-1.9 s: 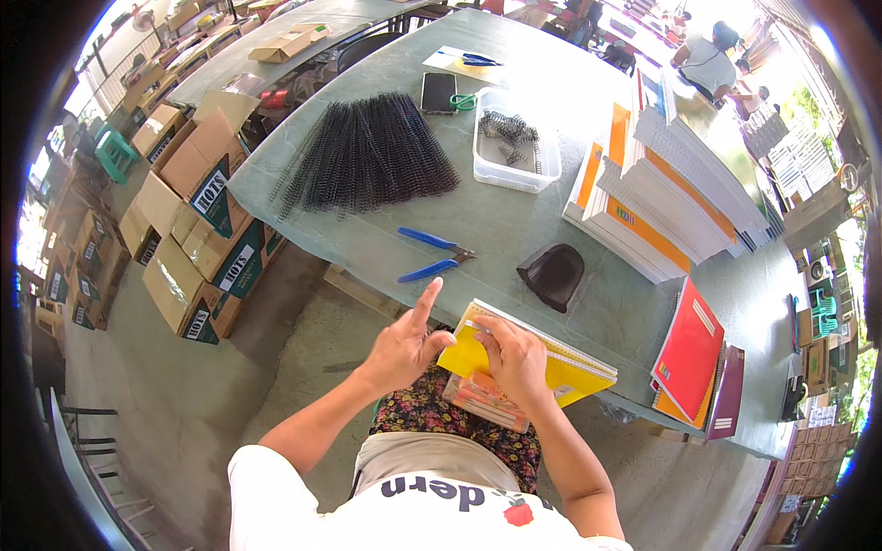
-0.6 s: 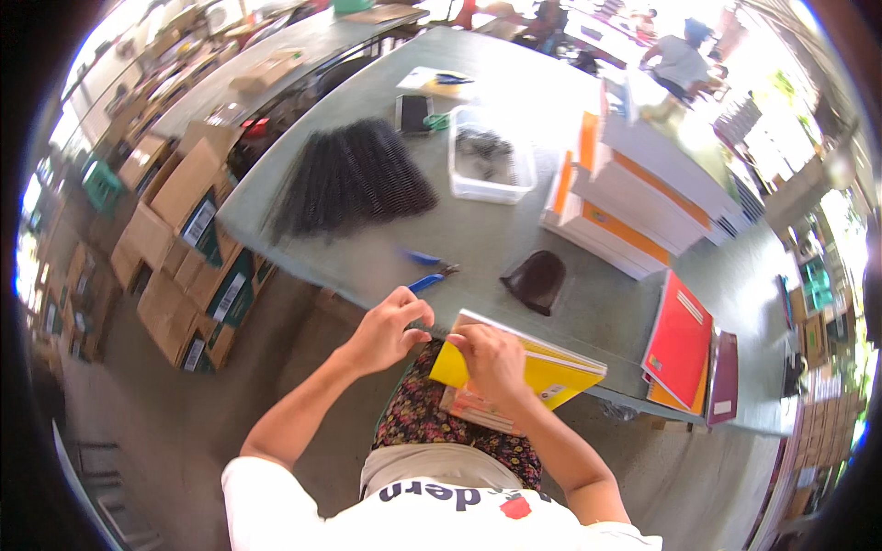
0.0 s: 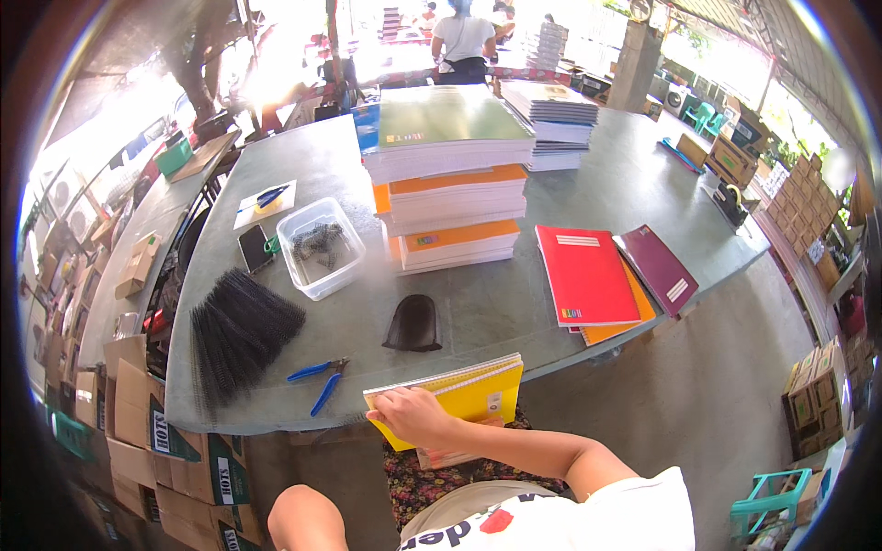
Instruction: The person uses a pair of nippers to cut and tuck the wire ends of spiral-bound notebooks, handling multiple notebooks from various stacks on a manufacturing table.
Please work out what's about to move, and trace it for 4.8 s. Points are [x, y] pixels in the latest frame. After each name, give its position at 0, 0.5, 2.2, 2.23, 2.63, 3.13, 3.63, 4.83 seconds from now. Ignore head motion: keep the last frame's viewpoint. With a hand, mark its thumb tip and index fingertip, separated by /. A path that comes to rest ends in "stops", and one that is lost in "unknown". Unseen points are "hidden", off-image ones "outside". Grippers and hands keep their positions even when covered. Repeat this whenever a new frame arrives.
black curved rubber pad: [412, 324] [412, 324] [389, 419] [395, 431] [385, 421] [381, 408] [407, 433] [427, 392]
black spiral wire coil: hidden hidden hidden hidden [330, 409] [359, 401] [417, 398] [437, 390]
right hand: [372, 412]/[378, 405] [363, 414]/[371, 407] [450, 402]/[449, 398] [446, 404]/[445, 400] [441, 404]/[435, 397] [445, 404]/[439, 394] [491, 401]/[488, 390] [485, 393]/[479, 388]

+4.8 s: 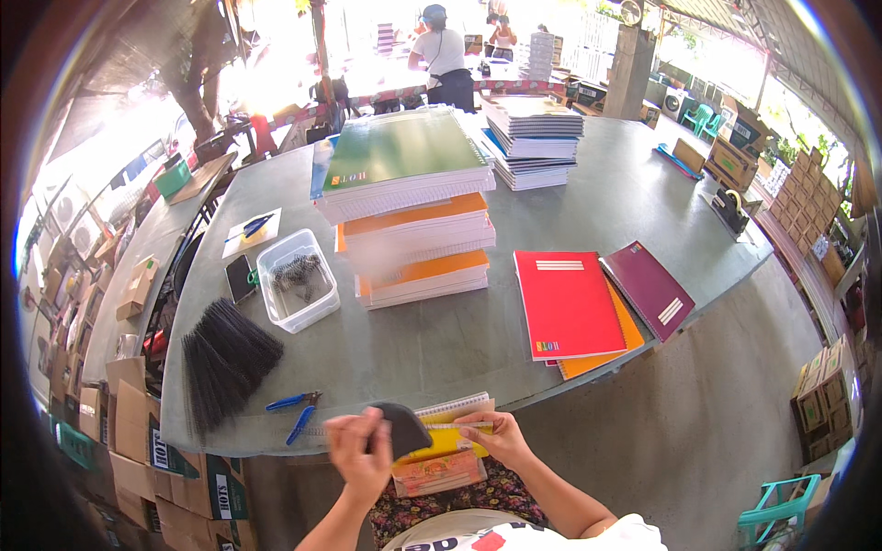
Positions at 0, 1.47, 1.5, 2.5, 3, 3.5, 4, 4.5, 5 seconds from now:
yellow notebook: [427, 442] [412, 449] [413, 450] [401, 448] [410, 441] stops
blue-handled nippers: [298, 410] [298, 410] [298, 410] [296, 414] [320, 463] [318, 461] [322, 464] [327, 475] [300, 426]
black curved rubber pad: [400, 428] [396, 356] [385, 359] stops
left hand: [397, 439]/[397, 427] [403, 374]/[414, 357] [424, 395]/[435, 380] [302, 436]/[302, 390] [336, 475]/[341, 466] [332, 473]/[339, 462] [339, 471]/[333, 473] [339, 469]/[347, 469] [323, 429]/[320, 428]
right hand: [458, 431]/[453, 425] [469, 435]/[457, 426] [470, 436]/[458, 425] [421, 446]/[419, 430] [338, 437]/[325, 428] [340, 439]/[322, 436] [344, 445]/[327, 440] [345, 441]/[347, 434] [348, 465]/[342, 454]

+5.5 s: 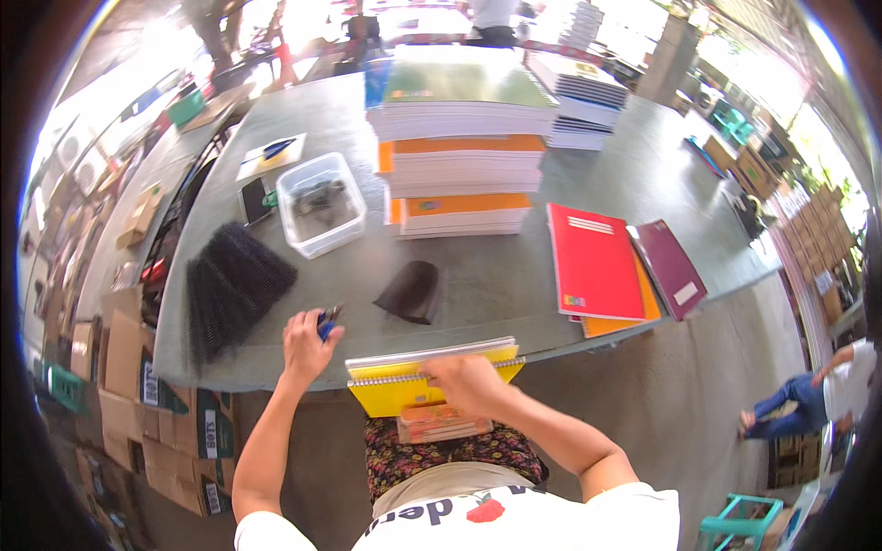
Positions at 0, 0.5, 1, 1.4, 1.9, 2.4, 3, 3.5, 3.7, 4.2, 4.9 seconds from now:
yellow notebook: [427, 390] [655, 249] [610, 283] stops
white notebook: [430, 354] [430, 354] [430, 354] [443, 375] [441, 377] [437, 376] [444, 381] stops
black spiral wire coil: [431, 376] [619, 252] [572, 284] stops
black spiral wire coil: hidden hidden hidden [194, 343] [332, 387] [330, 381] [324, 384] [315, 379] [319, 372] [312, 370] [341, 370]
left hand: [335, 323]/[319, 310] [245, 282]/[233, 297] [232, 291]/[231, 303] [175, 343]/[172, 332] [353, 391]/[354, 375] [354, 376]/[347, 372] [354, 393]/[351, 386] [339, 370]/[345, 381] [340, 385]/[338, 379] [339, 370]/[340, 364] [417, 283]/[404, 253]
right hand: [441, 377]/[434, 364] [612, 255]/[614, 234] [548, 139]/[545, 128] [380, 365]/[381, 356] [371, 369]/[370, 361] [372, 369]/[366, 362] [368, 379]/[369, 373] [357, 377]/[358, 367] stops

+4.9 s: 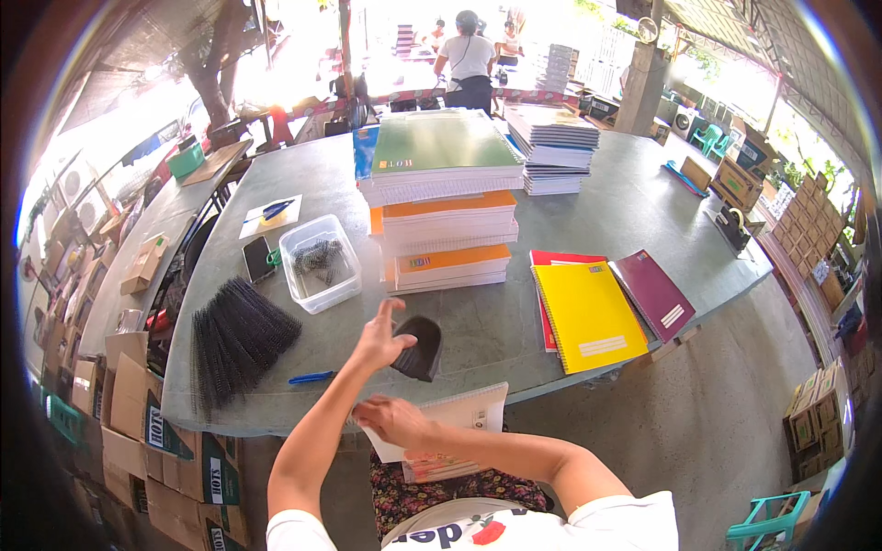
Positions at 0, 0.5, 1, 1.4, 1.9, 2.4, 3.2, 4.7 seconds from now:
black curved rubber pad: [418, 347] [340, 421] [343, 416] [389, 447] [402, 443] [392, 399] [429, 432] [427, 365]
black spiral wire coil: [340, 417] [361, 416] [369, 414] [384, 413] [400, 402] [436, 396] [425, 401] [434, 403]
left hand: [407, 335]/[393, 308] [345, 433]/[345, 415] [356, 426]/[356, 414] [369, 435]/[372, 420] [382, 427]/[384, 410] [373, 403]/[372, 387] [416, 426]/[422, 413] [422, 357]/[422, 341]
right hand: [358, 421]/[357, 411] [423, 415]/[428, 411] [419, 416]/[422, 410] [414, 417]/[419, 412] [444, 412]/[449, 402] [475, 403]/[470, 396] [474, 402]/[470, 398] [480, 392]/[462, 398]

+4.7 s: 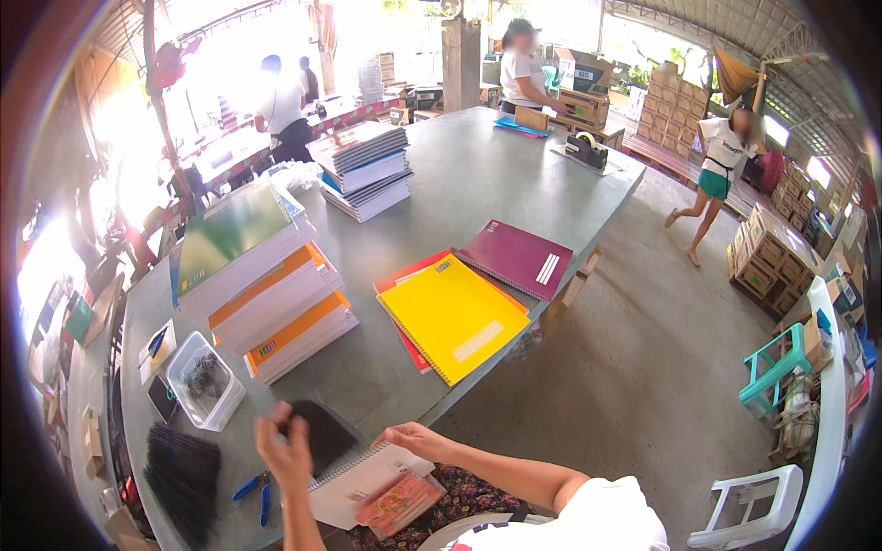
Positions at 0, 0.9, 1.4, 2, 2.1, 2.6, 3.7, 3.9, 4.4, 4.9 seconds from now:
white notebook: [365, 482] [360, 482] [352, 488] [351, 490] [349, 489] [346, 494] [366, 475] [351, 477] [363, 479] [362, 478]
blue-handled nippers: [256, 492] [256, 492] [256, 492] [256, 492] [256, 492] [256, 492] [233, 488] [229, 522] [296, 530] [295, 520]
black spiral wire coil: [347, 464] [342, 470] [343, 472] [339, 474] [337, 472] [326, 481] [332, 460] [318, 466] [347, 457] [353, 452]
left hand: [310, 430]/[300, 417] [358, 464]/[350, 461] [394, 443]/[389, 435] [393, 441]/[388, 436] [389, 439]/[383, 434] [381, 448]/[374, 433] [230, 479]/[228, 478] [225, 513]/[221, 503] [306, 535]/[309, 522] [309, 521]/[310, 521]
right hand: [379, 437]/[373, 446] [382, 445]/[378, 443] [405, 444]/[408, 434] [399, 442]/[401, 436] [397, 444]/[400, 436] [389, 445]/[388, 437] [382, 425]/[381, 420] [359, 425]/[354, 409] [295, 499]/[278, 494] [301, 501]/[287, 506]

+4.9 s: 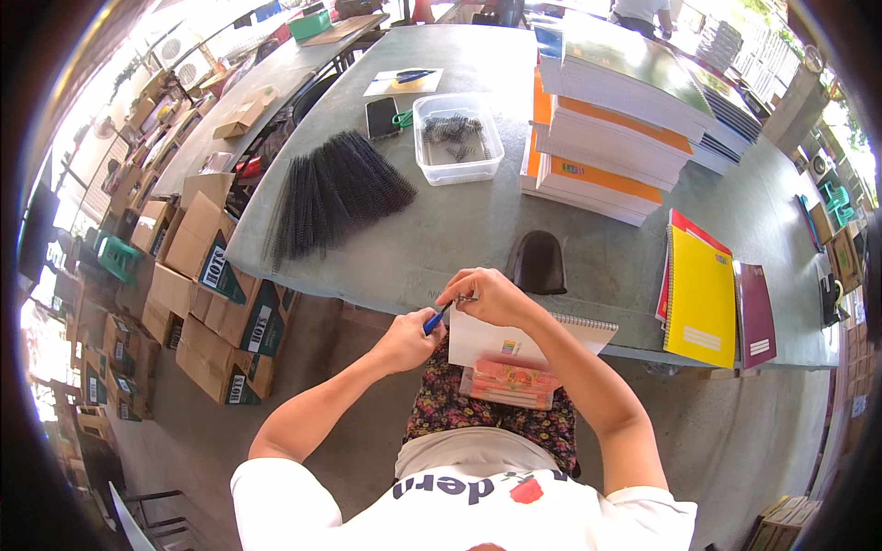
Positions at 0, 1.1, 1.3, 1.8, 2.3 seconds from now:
white notebook: [524, 342] [515, 340] [616, 305] [691, 277] [688, 270]
blue-handled nippers: [434, 321] [412, 309] [424, 263] [425, 243] [427, 234]
black spiral wire coil: [535, 314] [522, 313] [651, 273] [653, 257] [660, 254]
left hand: [438, 330]/[436, 330] [416, 312]/[425, 301] [425, 264]/[431, 256] [426, 251]/[414, 229] [433, 240]/[419, 228]
right hand: [456, 310]/[438, 302] [517, 322]/[522, 301] [651, 314]/[661, 299] [709, 318]/[709, 304] [676, 124]/[685, 83]

